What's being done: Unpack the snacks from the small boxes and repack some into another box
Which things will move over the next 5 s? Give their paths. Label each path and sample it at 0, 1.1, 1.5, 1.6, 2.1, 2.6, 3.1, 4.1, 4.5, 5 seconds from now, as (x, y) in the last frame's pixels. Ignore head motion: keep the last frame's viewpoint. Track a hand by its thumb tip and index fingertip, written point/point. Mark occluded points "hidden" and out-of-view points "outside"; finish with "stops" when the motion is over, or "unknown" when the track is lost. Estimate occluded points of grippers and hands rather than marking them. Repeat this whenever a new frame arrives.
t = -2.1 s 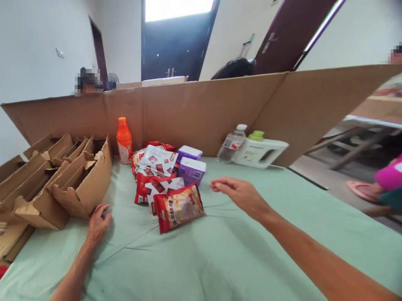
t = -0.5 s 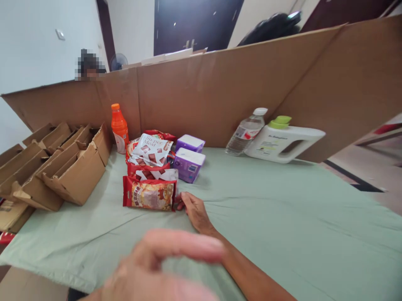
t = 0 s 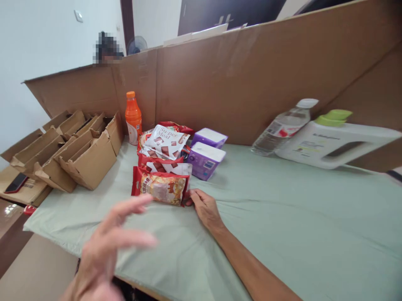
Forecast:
red and yellow snack bag: (161, 187) (161, 189) (156, 194) (156, 194) (156, 194) (156, 194) (157, 182) (131, 230) (138, 250) (152, 234)
small cardboard box: (89, 160) (89, 160) (103, 198) (105, 197) (155, 234) (156, 229) (161, 224) (160, 240) (160, 235) (161, 226)
left hand: (128, 244)/(129, 219) (59, 237)/(33, 223) (82, 226)/(72, 207) (86, 223)/(76, 205) (117, 254)/(110, 227) (118, 256)/(111, 227) (120, 252)/(118, 232) (112, 247)/(119, 244) (119, 257)/(127, 255) (134, 265)/(153, 233)
right hand: (188, 190)/(187, 198) (188, 190)/(187, 197) (153, 215)/(151, 203) (136, 217)/(136, 199) (184, 284)/(182, 267) (203, 251)/(196, 239) (169, 190)/(166, 182) (176, 216)/(171, 220) (164, 252)/(155, 256) (176, 169)/(168, 160)

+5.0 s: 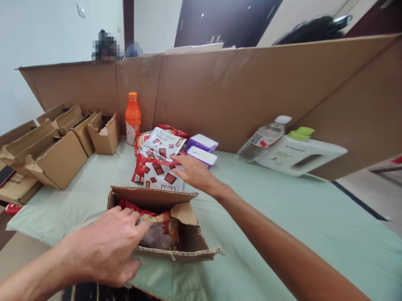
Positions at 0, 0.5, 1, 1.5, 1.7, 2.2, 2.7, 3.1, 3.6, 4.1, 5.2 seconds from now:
red and yellow snack bag: (157, 230) (157, 233) (168, 248) (168, 251) (158, 249) (165, 244) (167, 242) (168, 243) (167, 243) (168, 241) (168, 239)
small cardboard box: (160, 224) (159, 224) (161, 229) (162, 233) (161, 234) (161, 235) (160, 239) (160, 239) (158, 237) (159, 235) (162, 242)
white Super Meal pouch: (163, 176) (158, 183) (175, 172) (152, 217) (139, 220) (158, 227) stops
red snack pouch: (143, 166) (143, 166) (143, 166) (143, 166) (143, 166) (143, 166) (143, 166) (156, 177) (149, 180) (166, 171) (157, 178)
left hand: (137, 262)/(155, 230) (152, 221)/(142, 222) outside/(162, 254) (135, 266)/(162, 259) (137, 268)/(153, 264) (142, 275)/(139, 265) (144, 277)/(149, 251) (146, 275)/(148, 259) (143, 279)/(144, 252) (139, 282)/(146, 247) (142, 286)/(151, 243)
right hand: (174, 169)/(167, 161) (171, 191)/(173, 195) (185, 178)/(188, 186) (177, 225)/(181, 241) (160, 240)/(162, 238) (186, 193)/(175, 198) (173, 172)/(171, 163) (169, 175)/(171, 167) (159, 188)/(160, 181) (175, 182)/(180, 182) (169, 147)/(171, 144)

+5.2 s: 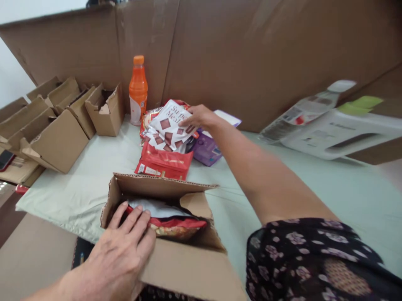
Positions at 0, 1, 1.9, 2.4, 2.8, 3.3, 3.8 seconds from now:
small cardboard box: (166, 227) (168, 242) (165, 237) (162, 217) (162, 220) (163, 215) (164, 212)
white Super Meal pouch: (173, 122) hidden (153, 210) (155, 208) (155, 208) hidden hidden
left hand: (146, 271)/(156, 230) (143, 265)/(153, 235) (134, 264)/(150, 246) (126, 237)/(116, 206) (120, 219)/(117, 197) (118, 213)/(129, 198) (122, 226)/(130, 201)

